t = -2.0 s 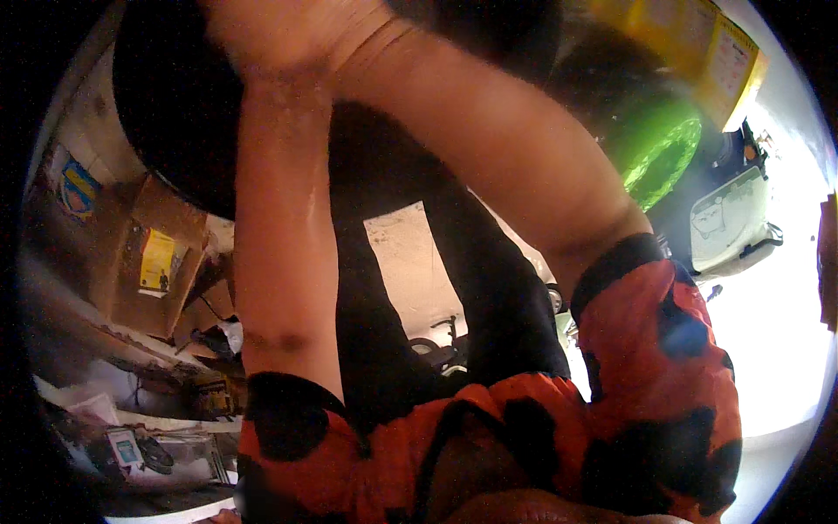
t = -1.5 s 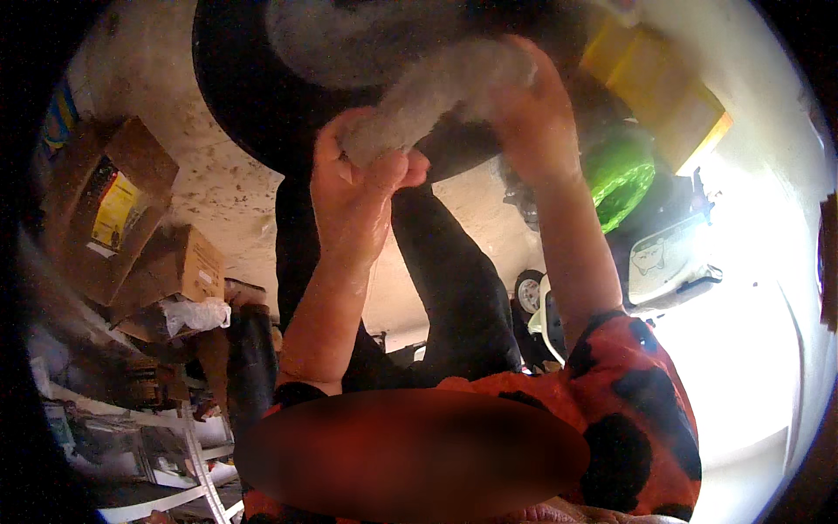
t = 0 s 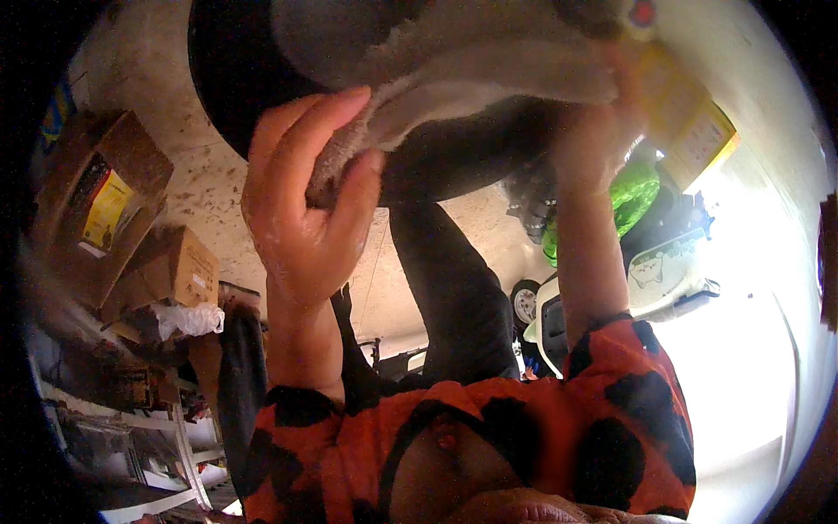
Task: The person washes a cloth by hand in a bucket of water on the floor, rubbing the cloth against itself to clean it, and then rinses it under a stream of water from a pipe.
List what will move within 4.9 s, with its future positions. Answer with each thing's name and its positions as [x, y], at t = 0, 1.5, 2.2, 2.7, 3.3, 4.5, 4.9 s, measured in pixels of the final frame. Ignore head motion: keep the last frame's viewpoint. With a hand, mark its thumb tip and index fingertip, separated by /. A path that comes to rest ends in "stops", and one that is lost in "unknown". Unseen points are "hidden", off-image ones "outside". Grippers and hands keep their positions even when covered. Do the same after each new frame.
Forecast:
gray-beige fluffy cloth: [471, 72] [429, 36] outside outside [315, 4] [370, 23] [337, 38]
left hand: [373, 156]/[369, 110] outside outside outside outside outside outside
right hand: [584, 63]/[590, 48] outside outside [316, 11]/[336, 2] [290, 26]/[300, 16] [375, 15]/[387, 13] [340, 99]/[343, 75]

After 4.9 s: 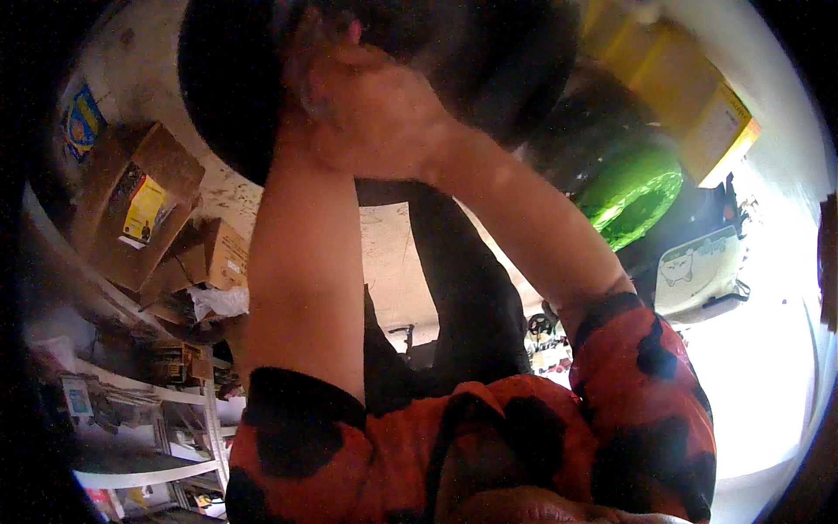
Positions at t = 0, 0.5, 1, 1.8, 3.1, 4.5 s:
gray-beige fluffy cloth: [321, 59] [343, 98] [391, 109] [463, 131] [492, 55] [548, 81]
left hand: [297, 19]/[324, 5] [292, 106]/[325, 71] [353, 102]/[384, 121] [375, 123]/[399, 104] [385, 146]/[414, 102] [345, 125]/[326, 90]
right hand: [322, 118]/[323, 96] [320, 211]/[282, 192] [378, 222]/[349, 212] [454, 87]/[427, 85] [454, 88]/[467, 51] outside

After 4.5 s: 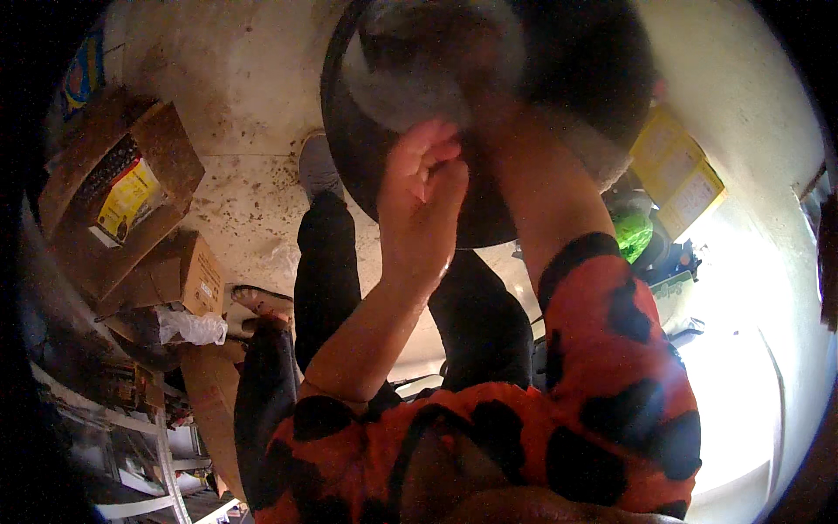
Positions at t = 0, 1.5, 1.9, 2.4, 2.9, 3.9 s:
gray-beige cloth: [439, 46] [472, 93] [475, 92] [489, 101] [453, 97] [459, 81]
left hand: [460, 163]/[434, 121] [443, 47]/[462, 56] [446, 32]/[470, 47] [444, 78]/[458, 70] [418, 57]/[462, 45] [387, 53]/[381, 48]
right hand: [451, 27]/[450, 20] [468, 48]/[485, 68] [507, 65]/[507, 72] [561, 103]/[539, 85] [498, 52]/[454, 37] [526, 139]/[513, 115]

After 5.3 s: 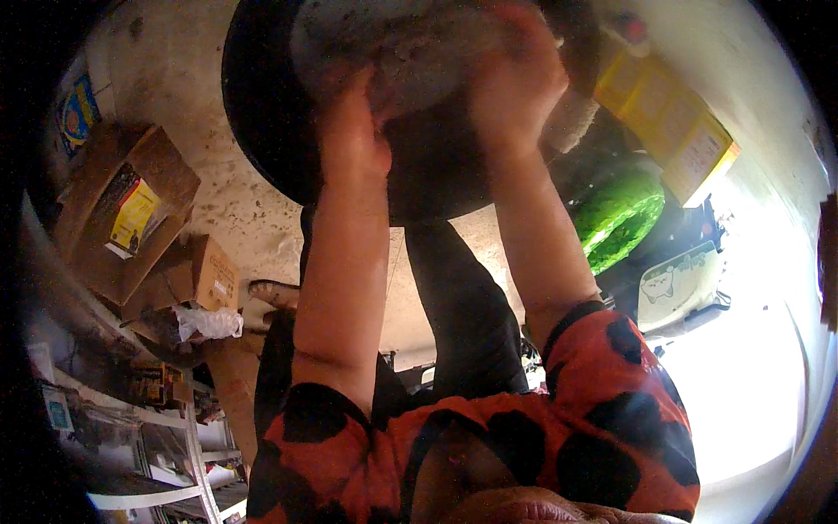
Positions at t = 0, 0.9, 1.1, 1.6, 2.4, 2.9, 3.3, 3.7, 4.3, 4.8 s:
gray-beige cloth: [426, 59] [434, 74] [451, 57] [415, 59] [396, 28] [360, 27] [390, 28] [423, 29] [366, 35] [380, 47]
left hand: [373, 56]/[365, 45] [374, 29]/[424, 20] [432, 54]/[437, 28] [365, 43]/[359, 35] [357, 9]/[346, 6] [373, 5]/[370, 4] outside/[400, 1] [392, 4]/[391, 12] [355, 14]/[374, 8] [376, 55]/[369, 47]
right hand: [470, 40]/outside [467, 76]/[470, 41] [509, 24]/[517, 14] outside [426, 2]/outside [335, 32]/[344, 19] [389, 25]/[396, 10] [406, 9]/outside [339, 58]/[353, 35] [369, 68]/[380, 52]

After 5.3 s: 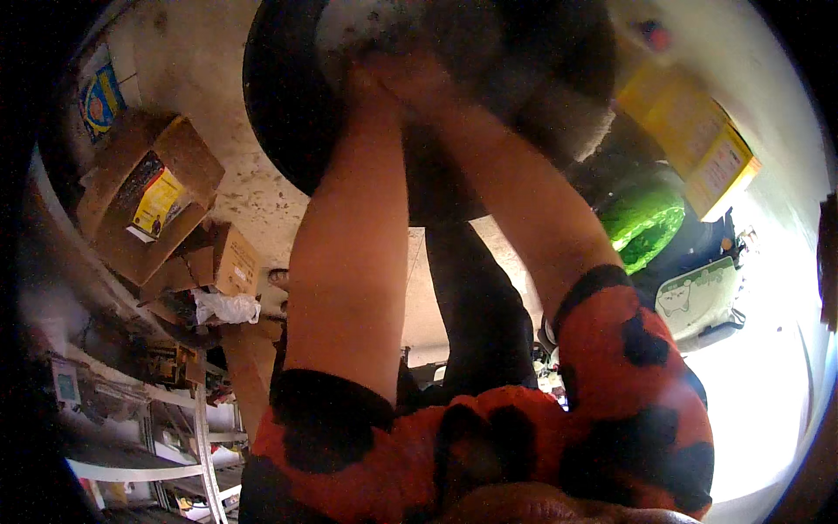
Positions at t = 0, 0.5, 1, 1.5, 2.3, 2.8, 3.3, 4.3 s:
gray-beige cloth: [386, 46] [396, 18] [400, 25] [423, 75] [417, 78] [417, 98] [412, 68] hidden
left hand: [371, 45]/[386, 42] [355, 18]/[376, 12] [365, 26]/[404, 6] [370, 52]/[408, 38] [360, 85]/[360, 77] [397, 83]/[408, 63] [437, 75]/[423, 51] [442, 194]/[392, 128]
right hand: [363, 69]/[369, 53] [419, 3]/outside [381, 50]/[401, 32] [441, 26]/[428, 31] [412, 42]/[416, 30] [381, 178]/[387, 160] [403, 80]/[409, 68] [410, 8]/outside

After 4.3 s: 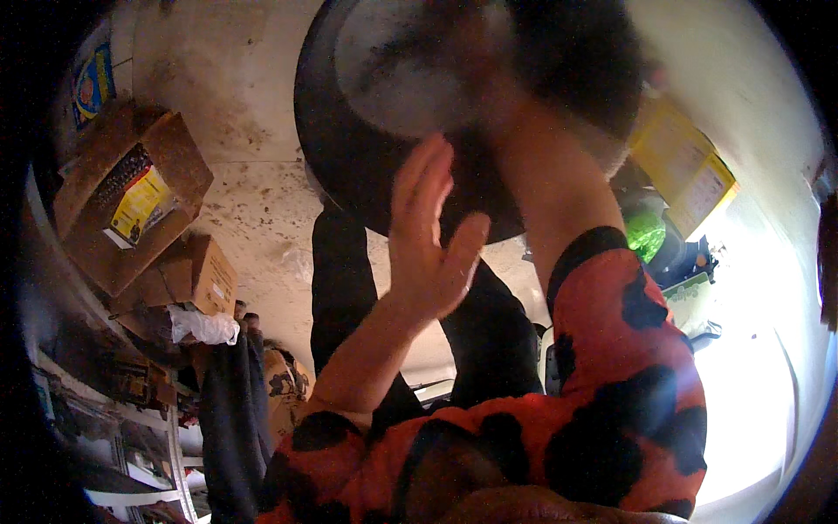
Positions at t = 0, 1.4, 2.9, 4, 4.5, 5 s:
gray-beige fluffy cloth: [596, 147] [596, 147] [582, 159] hidden [504, 115] hidden
gray-beige cloth: hidden [460, 184] [420, 114] hidden [466, 169] hidden
left hand: [483, 216]/[435, 145] [404, 101]/[442, 94] [407, 75]/[402, 66] [474, 77]/[443, 47] [427, 46]/[498, 49] [560, 110]/[555, 102]
right hand: [425, 24]/[432, 16] [472, 259]/[472, 235] [581, 161]/[596, 132] [475, 56]/[470, 47] [428, 210]/[501, 141] [556, 98]/[560, 80]

